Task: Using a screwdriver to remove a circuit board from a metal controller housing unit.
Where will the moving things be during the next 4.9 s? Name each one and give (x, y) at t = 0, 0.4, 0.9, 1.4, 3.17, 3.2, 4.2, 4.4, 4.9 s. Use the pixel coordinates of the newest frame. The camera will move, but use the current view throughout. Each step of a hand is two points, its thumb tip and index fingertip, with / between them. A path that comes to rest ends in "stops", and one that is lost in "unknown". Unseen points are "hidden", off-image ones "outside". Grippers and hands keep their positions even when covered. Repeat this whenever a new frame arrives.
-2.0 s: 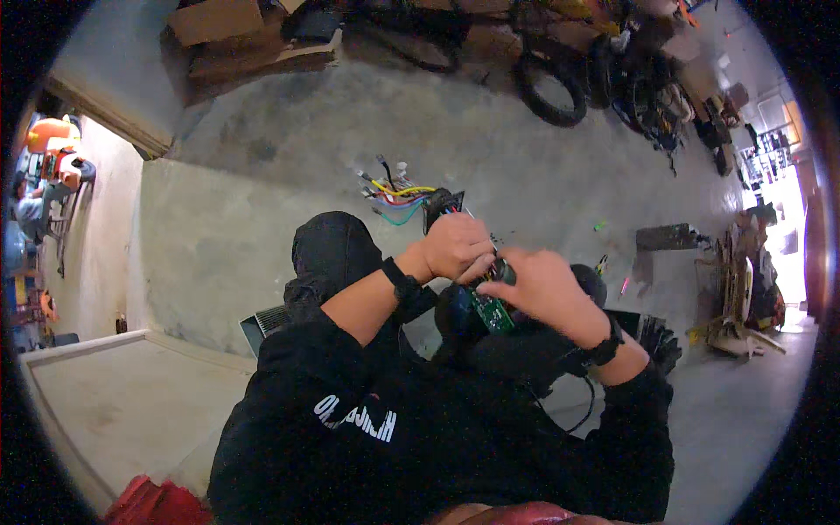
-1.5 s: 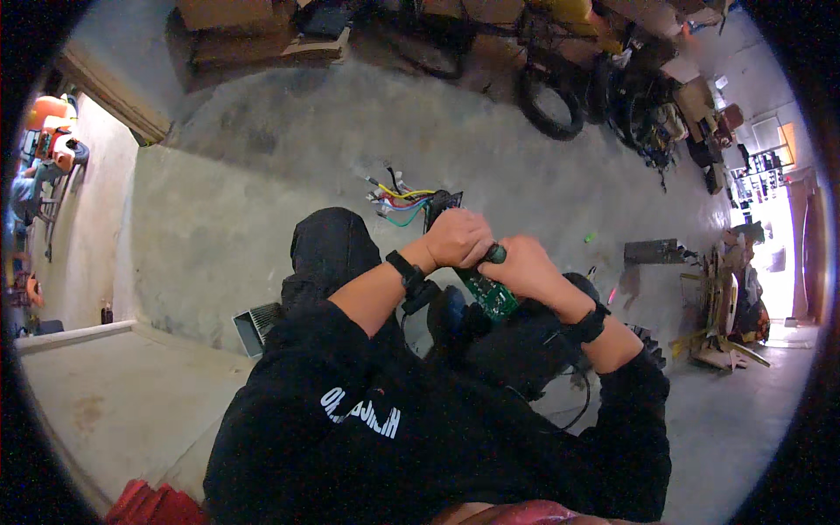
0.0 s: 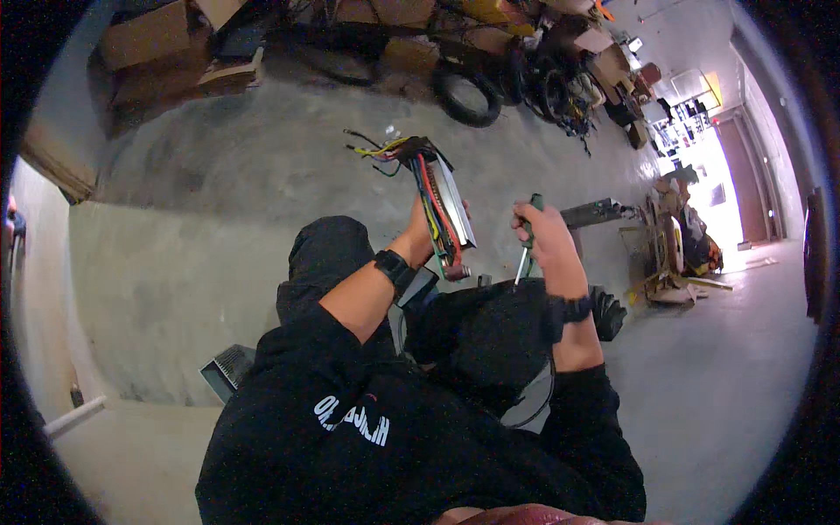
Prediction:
green circuit board with heat sink and colored wires: (441, 207) (427, 214) (422, 241) (416, 243) (449, 173) (451, 170) (443, 172) (441, 182) (447, 198)
dark green-handled screwdriver: (529, 234) (488, 222) (484, 194) (472, 165) (517, 194) (518, 191) (498, 118) (490, 127) (485, 140)
left hand: (436, 185)/(461, 194) (416, 179)/(438, 197) (431, 202)/(440, 219) (417, 210)/(429, 225) (432, 133)/(455, 155) (438, 134)/(460, 157) (455, 141)/(461, 157) (449, 141)/(459, 153) (445, 157)/(462, 161)
right hand: (517, 207)/(511, 212) (479, 200)/(471, 194) (491, 169)/(479, 159) (465, 142)/(458, 143) (510, 162)/(504, 162) (511, 158)/(505, 158) (486, 125)/(493, 111) (485, 135)/(491, 119) (488, 149)/(492, 130)

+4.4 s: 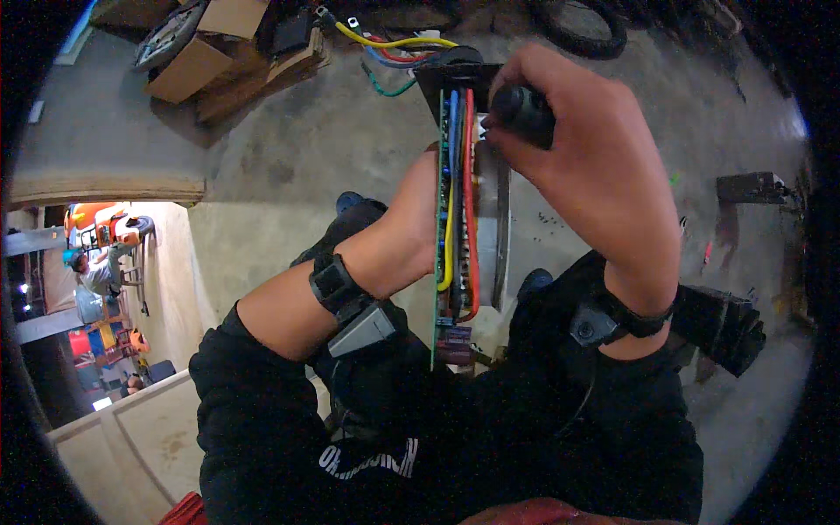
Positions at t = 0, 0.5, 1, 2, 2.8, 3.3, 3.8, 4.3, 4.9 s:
green circuit board with heat sink and colored wires: (467, 207) (489, 225) (487, 226) (480, 230) (474, 237) (471, 236) (472, 235) (477, 239) (486, 250)
dark green-handled screwdriver: (520, 112) (520, 136) (507, 140) (504, 133) (588, 121) (564, 113) (566, 107) (560, 119) (602, 140)
left hand: (479, 135)/(501, 151) (484, 157)/(515, 161) (480, 158)/(507, 170) (479, 161)/(501, 180) (501, 187)/(524, 227) (495, 185)/(522, 222) (498, 185)/(523, 216) (495, 185)/(520, 218) (506, 184)/(526, 215)
right hand: (511, 131)/(517, 95) (529, 154)/(528, 115) (517, 155)/(511, 122) (510, 151)/(512, 112) unknown

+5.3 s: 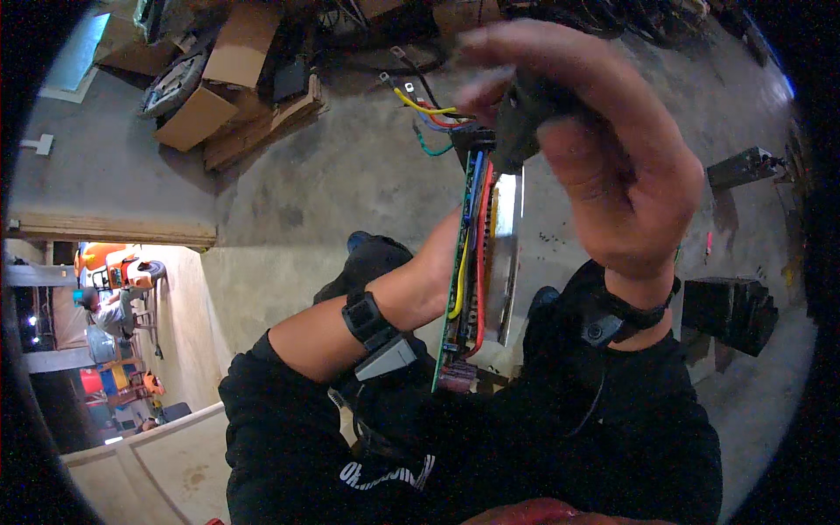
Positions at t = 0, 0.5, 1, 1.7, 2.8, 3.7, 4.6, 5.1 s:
dark green-handled screwdriver: (518, 131) (531, 126) (508, 135) (524, 131) (504, 140) (514, 114) (521, 121) (520, 133)
left hand: (496, 197)/(520, 226) (509, 185)/(540, 220) (492, 204)/(519, 238) (497, 197)/(519, 225) (505, 194)/(535, 226) (508, 224)/(526, 230) (496, 195)/(514, 224) (495, 204)/(516, 225)
right hand: (525, 113)/(518, 16) (535, 129)/(523, 31) (487, 178)/(488, 49) (521, 152)/(511, 51) (511, 163)/(486, 84) (529, 97)/(499, 9) (542, 101)/(528, 19) (508, 133)/(512, 19)

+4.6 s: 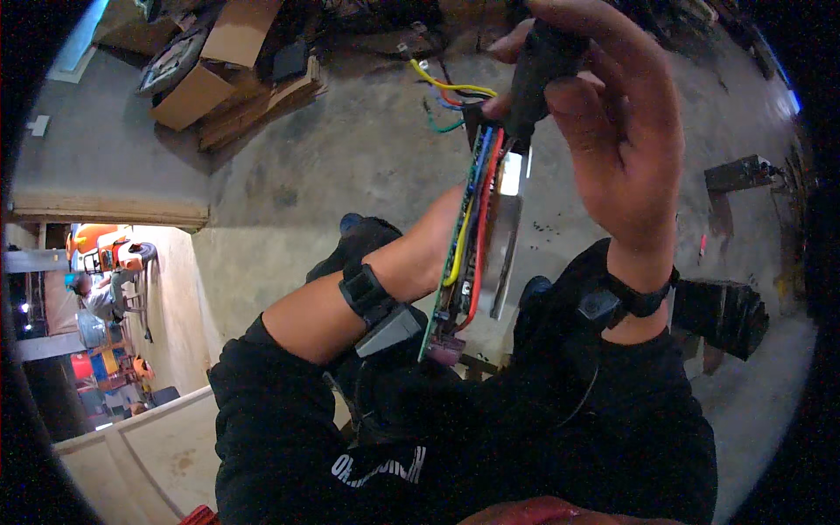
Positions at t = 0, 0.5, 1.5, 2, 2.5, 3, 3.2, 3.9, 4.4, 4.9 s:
green circuit board with heat sink and colored wires: (474, 234) (484, 245) (486, 181) (455, 158) (348, 241) (368, 249) (362, 253) (437, 240) (465, 235) (426, 216)
dark green-handled screwdriver: (529, 98) (529, 108) (646, 97) (557, 195) (520, 230) (488, 228) (492, 225) (520, 211) (568, 185) (521, 162)
left hand: (495, 179)/(512, 207) (494, 187)/(514, 209) (464, 133)/(500, 157) (413, 116)/(466, 119) (330, 208)/(373, 201) (362, 223)/(398, 212) (363, 219)/(393, 220) (410, 168)/(456, 194) (451, 183)/(490, 200) (439, 156)/(463, 181)
right hand: (552, 79)/(541, 3) (518, 107)/(527, 1) (654, 79)/(668, 74) (541, 241)/(546, 239) (504, 238)/(511, 238) (489, 224)/(494, 222) (487, 225)/(492, 226) (502, 174)/(506, 175) (535, 117)/(541, 117) (485, 165)/(509, 152)

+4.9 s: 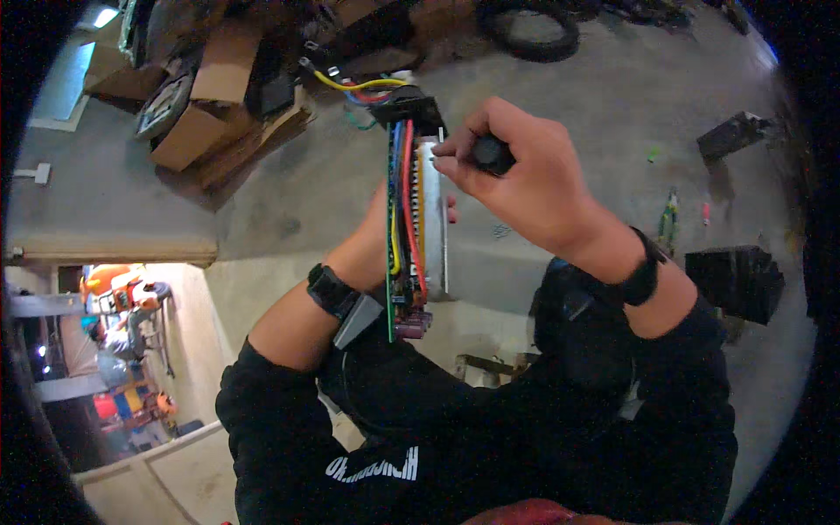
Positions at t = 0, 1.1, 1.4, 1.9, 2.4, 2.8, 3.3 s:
green circuit board with heat sink and colored wires: (415, 220) (469, 228) (464, 230) (470, 233) stops
dark green-handled screwdriver: (487, 154) (506, 167) (505, 167) (504, 171) (513, 170) (513, 166) (501, 181)
left hand: (419, 162)/(448, 183) (458, 159)/(487, 160) (462, 160)/(484, 170) (459, 160)/(485, 167) (452, 171)/(485, 177) (456, 168)/(488, 172) (447, 171)/(484, 176)
right hand: (454, 162)/(474, 146) (496, 178)/(500, 155) (489, 175)/(497, 155) (491, 178)/(497, 163) (496, 185)/(501, 163) (492, 180)/(499, 162) (494, 188)/(492, 164)

